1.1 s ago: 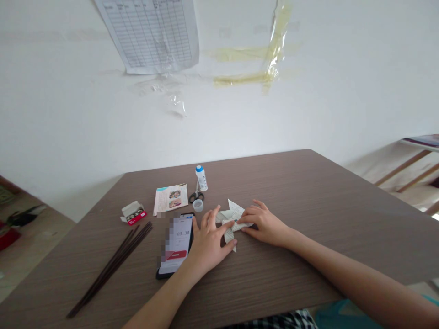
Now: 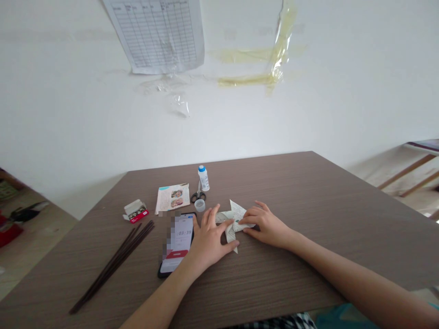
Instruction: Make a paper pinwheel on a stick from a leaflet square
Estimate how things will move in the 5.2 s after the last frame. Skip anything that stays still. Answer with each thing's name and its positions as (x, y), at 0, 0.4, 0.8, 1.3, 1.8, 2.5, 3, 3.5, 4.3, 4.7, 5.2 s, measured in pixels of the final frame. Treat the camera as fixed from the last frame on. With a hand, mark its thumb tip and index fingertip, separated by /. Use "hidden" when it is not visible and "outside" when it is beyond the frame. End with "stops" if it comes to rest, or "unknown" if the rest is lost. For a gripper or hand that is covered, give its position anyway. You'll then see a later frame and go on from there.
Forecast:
glue bottle with blue top: (204, 178) (204, 178) (204, 178) (204, 178) (204, 178) (204, 178) (204, 178) (204, 178) (202, 179) (210, 174) (229, 183)
left hand: (232, 243)/(233, 223) (232, 243)/(233, 226) (233, 243)/(233, 225) (220, 232)/(222, 221) (215, 227)/(219, 214) (218, 225)/(219, 215) (217, 229)/(221, 219) (216, 229)/(220, 217) (214, 230)/(220, 218) (215, 233)/(221, 218) (217, 233)/(221, 217)
right hand: (244, 229)/(236, 226) (245, 229)/(236, 227) (244, 229)/(236, 226) (243, 222)/(236, 224) (252, 218)/(239, 215) (252, 221)/(239, 222) (250, 211)/(238, 209) (222, 188)/(218, 178) (197, 185)/(199, 176) (204, 180)/(206, 174) (225, 187)/(226, 172)

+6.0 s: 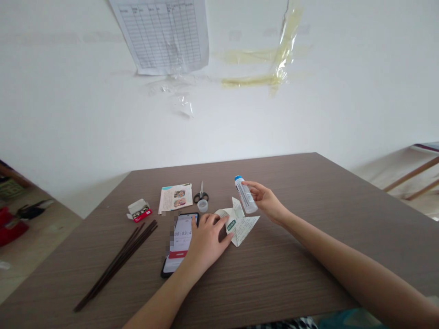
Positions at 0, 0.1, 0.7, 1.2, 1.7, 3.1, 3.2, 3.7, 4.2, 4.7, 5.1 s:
glue bottle with blue top: (246, 195) (247, 198) (245, 201) (240, 206) (247, 201) (254, 188) (254, 187) (254, 186) (247, 182) (223, 175) (208, 179)
left hand: (226, 234)/(230, 219) (227, 234)/(230, 219) (230, 237)/(233, 220) (232, 237)/(233, 221) (231, 237)/(233, 220) (230, 235)/(232, 220) (229, 235)/(232, 219) (229, 236)/(231, 219) (225, 235)/(229, 221) (220, 234)/(225, 220) (215, 235)/(222, 220)
right hand: (242, 205)/(239, 186) (241, 206)/(239, 187) (236, 208)/(246, 210) (231, 216)/(245, 215) (236, 206)/(245, 209) (245, 193)/(245, 181) (246, 192)/(245, 181) (248, 193)/(249, 179) (242, 183)/(256, 176) (219, 178)/(231, 168) (206, 182)/(215, 170)

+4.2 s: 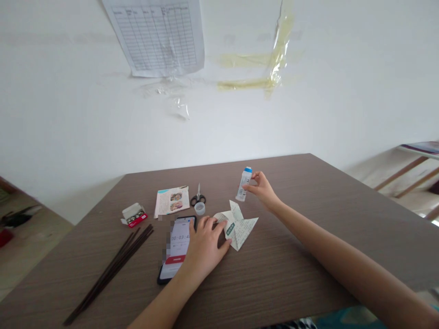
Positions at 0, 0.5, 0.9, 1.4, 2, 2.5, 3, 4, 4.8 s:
folded paper pinwheel: (235, 225) (231, 225) (226, 224) (226, 225) (229, 222) (232, 223) stops
glue bottle with blue top: (244, 185) (220, 178) (206, 182) stops
left hand: (223, 239)/(227, 224) (217, 238)/(222, 223) (213, 239)/(220, 223) (213, 239)/(218, 222) (216, 237)/(221, 220) (222, 237)/(224, 221) (224, 237)/(227, 221) stops
right hand: (239, 185)/(253, 178) (216, 181)/(227, 170) (203, 185)/(212, 173) (199, 186)/(207, 174) (218, 198)/(218, 186) (241, 230)/(240, 228) (237, 242)/(239, 229) (241, 228)/(239, 226) (240, 223)/(241, 227)

